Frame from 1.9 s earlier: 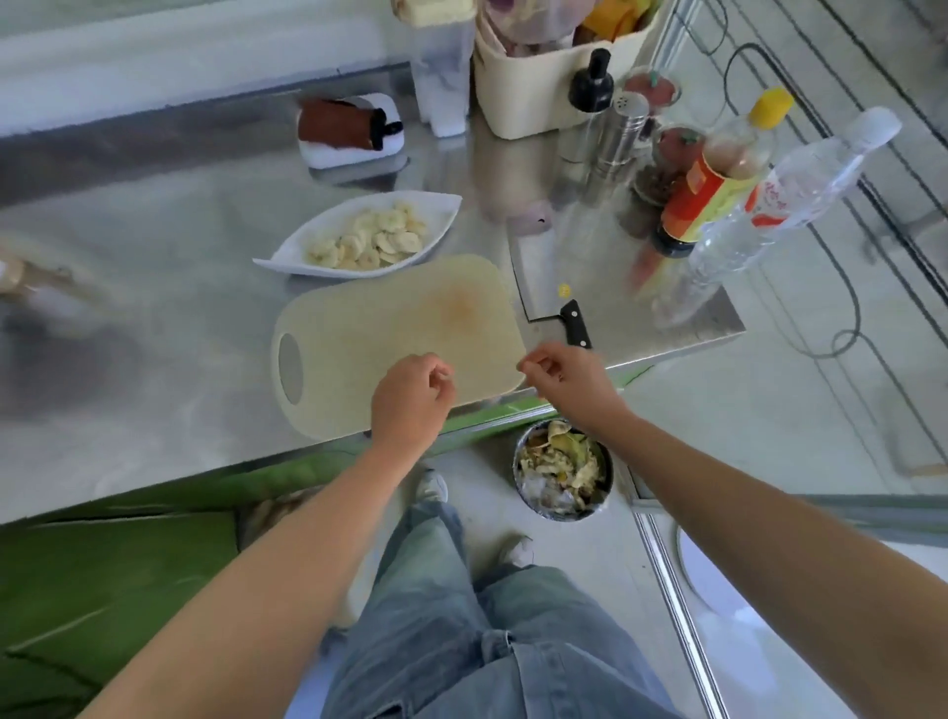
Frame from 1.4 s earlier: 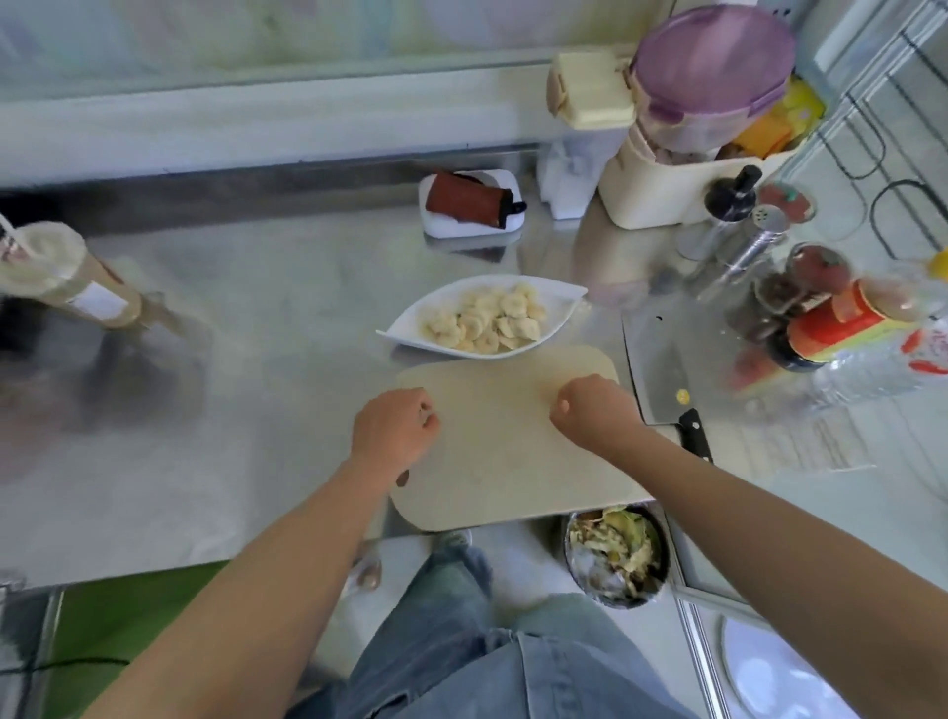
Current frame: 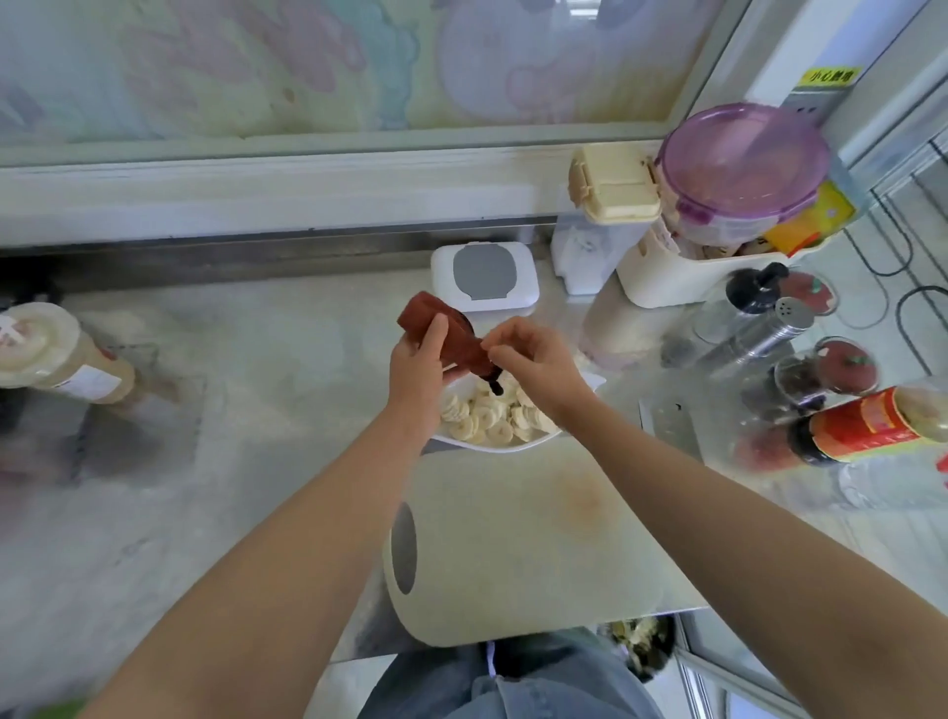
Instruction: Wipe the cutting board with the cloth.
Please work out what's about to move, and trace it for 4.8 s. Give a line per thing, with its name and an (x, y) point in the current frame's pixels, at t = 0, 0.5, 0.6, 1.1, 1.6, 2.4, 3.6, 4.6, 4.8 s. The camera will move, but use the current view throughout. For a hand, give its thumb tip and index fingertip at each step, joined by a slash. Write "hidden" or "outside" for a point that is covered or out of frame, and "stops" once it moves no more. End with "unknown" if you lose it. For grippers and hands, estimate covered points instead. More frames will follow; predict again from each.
reddish-brown cloth with black trim: (452, 336) (539, 469) (562, 514) (634, 616) (628, 505) (556, 604) (616, 499) (604, 490) (565, 473)
left hand: (444, 318)/(448, 323) (561, 434)/(545, 433) (581, 471)/(565, 473) (620, 603)/(625, 603) (440, 588)/(431, 551) (441, 598)/(426, 536) (477, 640)/(427, 544) stops
right hand: (491, 352)/(485, 349) (556, 458)/(545, 440) (574, 505)/(559, 490) (635, 608)/(620, 567) (630, 526)/(639, 477) (579, 574)/(545, 590) (644, 529)/(610, 484) (606, 525)/(610, 472) (566, 509)/(569, 457)

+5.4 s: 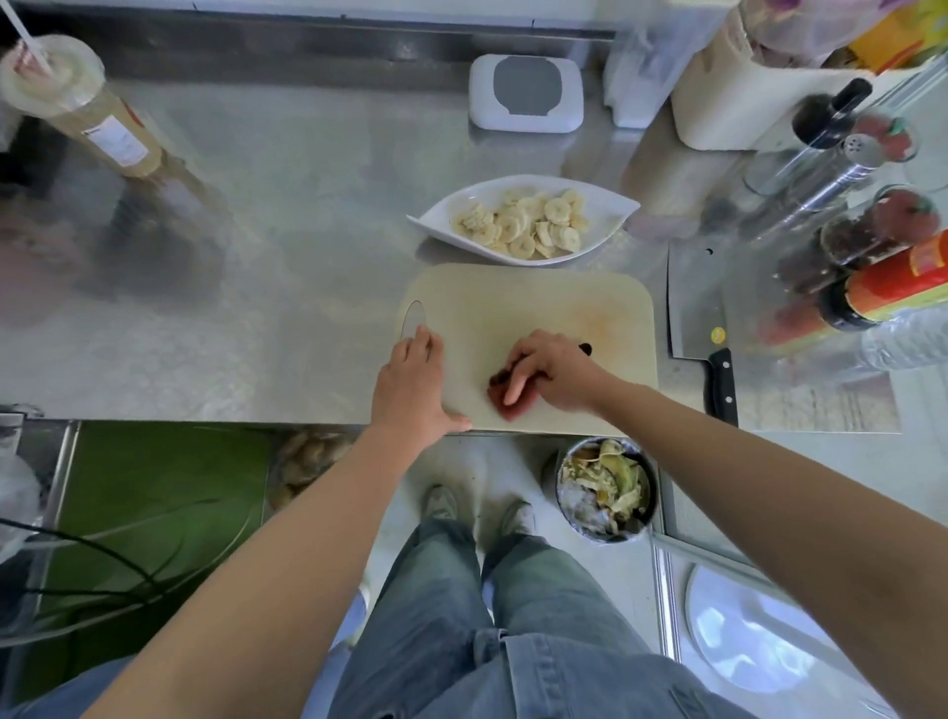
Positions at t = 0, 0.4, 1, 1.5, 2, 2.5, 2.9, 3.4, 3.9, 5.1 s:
reddish-brown cloth with black trim: (511, 393) (539, 389) (590, 402) (615, 399) (611, 412) (607, 418) (629, 399) (602, 409) (571, 372) (642, 439)
left hand: (469, 421)/(437, 331) (499, 434)/(488, 357) (502, 428)/(485, 363) (590, 376)/(592, 382) (606, 381)/(589, 364) (580, 353)/(571, 376) (601, 348)/(605, 370) (577, 361)/(571, 391) (501, 428)/(489, 358) (505, 409)/(511, 437)
right hand: (541, 380)/(508, 398) (572, 387)/(530, 389) (625, 418)/(581, 398) (642, 369)/(604, 359) (635, 415)/(620, 384) (667, 385)/(679, 411) (652, 392)/(639, 374) (629, 391)/(639, 377) (561, 405)/(579, 351) (654, 440)/(638, 435)

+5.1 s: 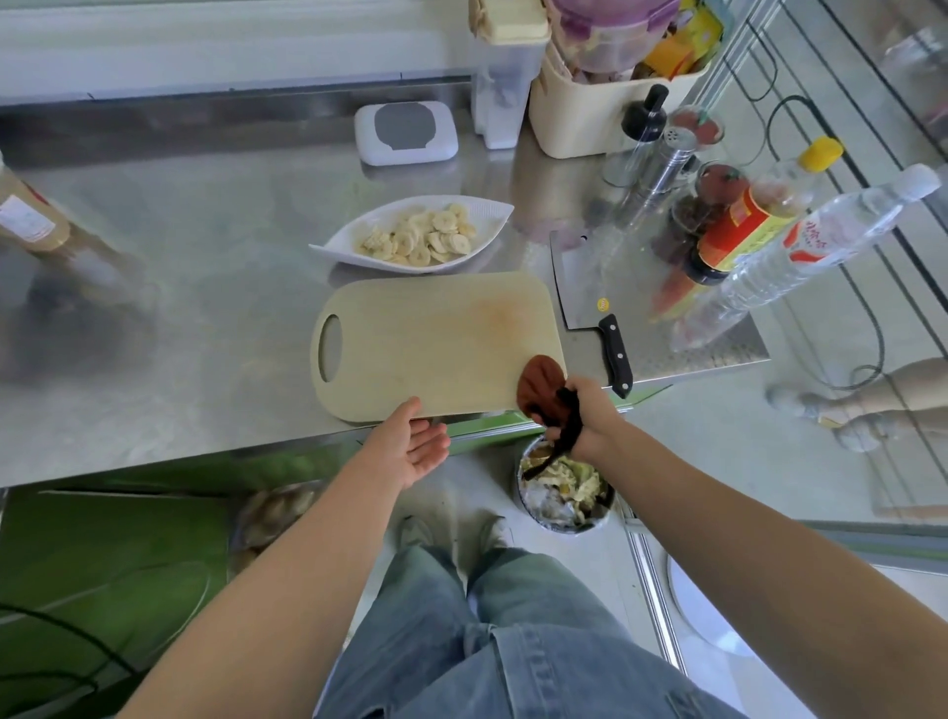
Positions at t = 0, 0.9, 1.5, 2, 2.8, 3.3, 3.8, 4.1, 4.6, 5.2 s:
reddish-brown cloth with black trim: (547, 399) (473, 360) (488, 392) (593, 425) (614, 438) (601, 446) (604, 445) (587, 460) (531, 486) (443, 412)
cream plastic cutting board: (437, 347) (442, 338) (410, 301) (438, 331) (510, 417) (502, 422) (447, 401) (440, 403) (388, 380) (211, 351)
left hand: (425, 397)/(437, 425) (395, 361)/(409, 367) (359, 323)/(372, 326) (373, 343)/(387, 346) (485, 437)/(506, 433) (459, 447)/(460, 464) (408, 443)/(408, 455) (393, 448)/(395, 445) (302, 427)/(344, 400) (223, 420)/(233, 413)
right hand: (558, 397)/(542, 396) (490, 388)/(481, 352) (505, 430)/(491, 381) (595, 445)/(598, 414) (606, 426)/(620, 412) (601, 446)/(607, 416) (604, 448)/(607, 417) (591, 466)/(590, 445) (500, 431)/(498, 447) (443, 403)/(444, 408)

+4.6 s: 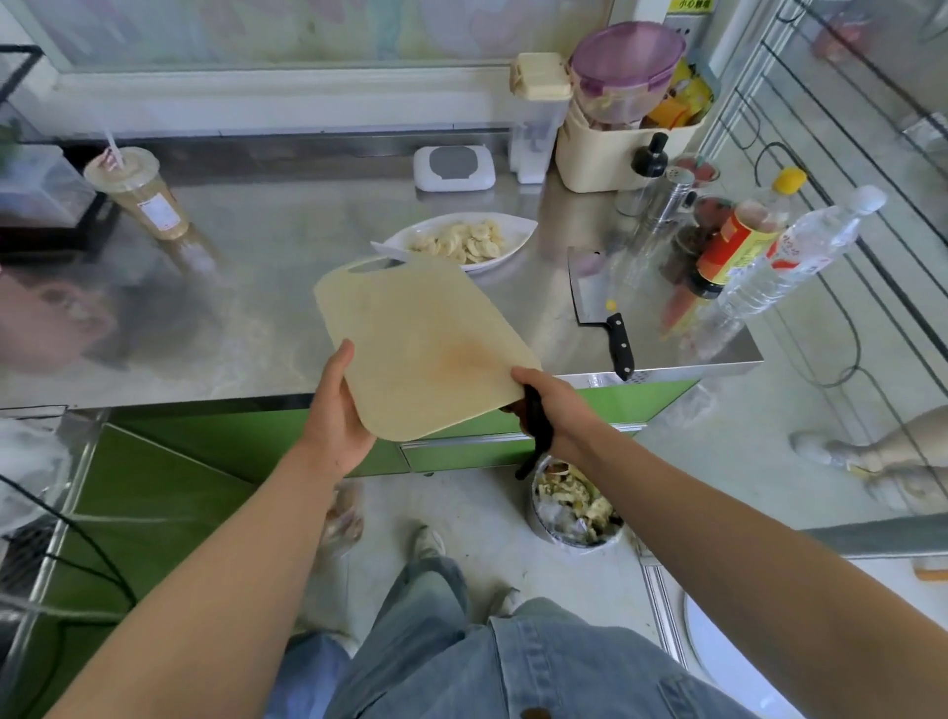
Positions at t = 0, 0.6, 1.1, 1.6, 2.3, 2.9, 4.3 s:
reddish-brown cloth with black trim: (535, 422) (466, 365) (453, 332) (427, 349) (493, 337) (544, 335) (589, 313)
cream plastic cutting board: (422, 345) (282, 313) (267, 309) stops
black-handled cleaver: (597, 298) (597, 298) (597, 298) (597, 298) (596, 303) (669, 312) (658, 287)
left hand: (359, 343)/(390, 336) (295, 348)/(302, 346) (284, 349)/(267, 367) (419, 337)/(423, 333) (500, 367)/(483, 321) (543, 353)/(539, 325) (573, 302)/(576, 294)
right hand: (512, 375)/(509, 387) (466, 358)/(467, 361) (463, 339)/(451, 334) (457, 315)/(447, 314) (612, 361)/(626, 332) (699, 355)/(694, 353) (690, 335)/(692, 321)

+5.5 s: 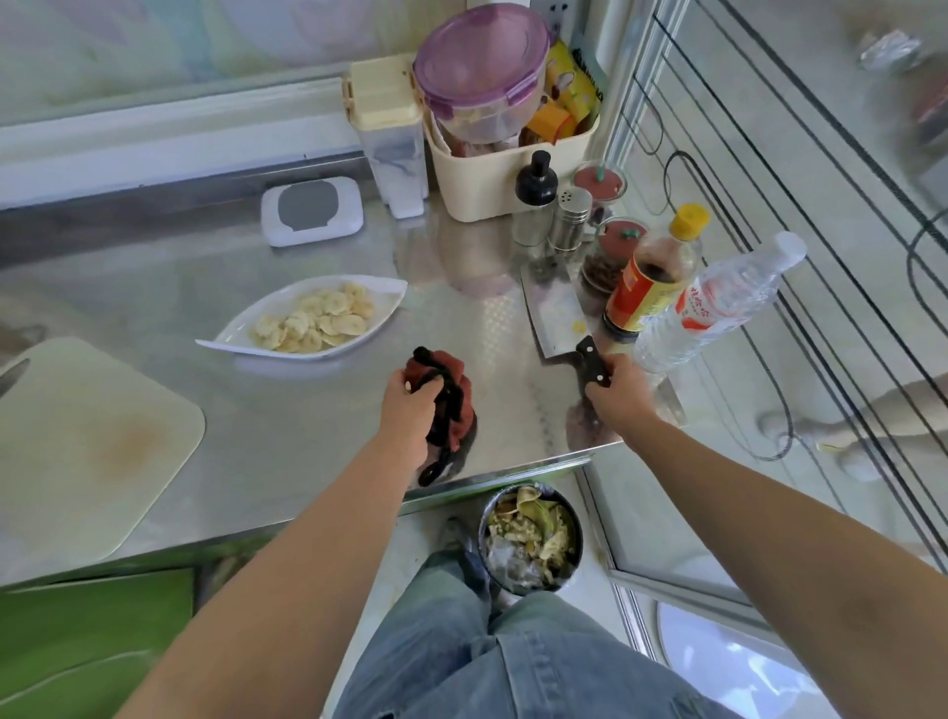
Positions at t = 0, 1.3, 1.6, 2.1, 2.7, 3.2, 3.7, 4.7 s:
reddish-brown cloth with black trim: (444, 402) (482, 447) (544, 434) (462, 452) (289, 491) (256, 550) (423, 495) (417, 496)
cream plastic cutting board: (78, 452) (78, 452) (78, 452) (78, 452) (80, 445) (135, 469) (297, 454) (349, 431)
left hand: (439, 380)/(433, 375) (384, 500)/(390, 477) (390, 505)/(390, 481) (337, 521)/(350, 504) (157, 527)/(135, 499) (112, 540)/(99, 502) (262, 527)/(262, 488) (396, 470)/(396, 467)
right hand: (589, 388)/(596, 367) (518, 456)/(479, 439) (574, 444)/(543, 420) (492, 468)/(456, 435) (310, 463)/(277, 459) (244, 514)/(208, 492) (417, 464)/(388, 460) (410, 456)/(411, 468)

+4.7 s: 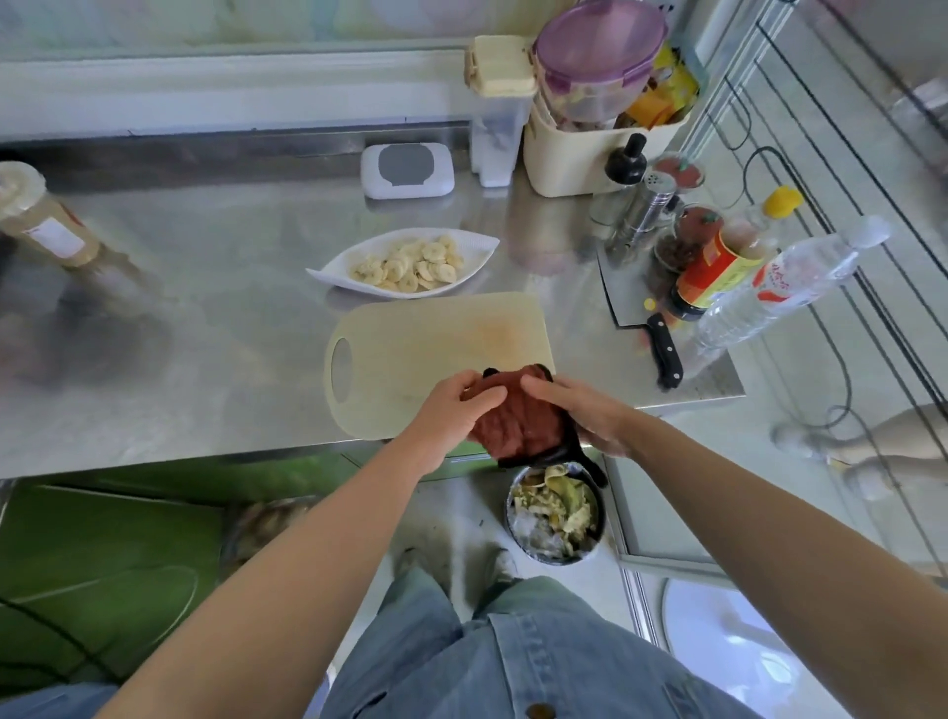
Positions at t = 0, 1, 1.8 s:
reddish-brown cloth with black trim: (518, 417) (574, 469) (480, 341)
left hand: (504, 390)/(500, 390) (547, 485)/(548, 462) (451, 342)/(443, 343)
right hand: (521, 377)/(508, 396) (590, 495)/(575, 448) (499, 347)/(498, 340)

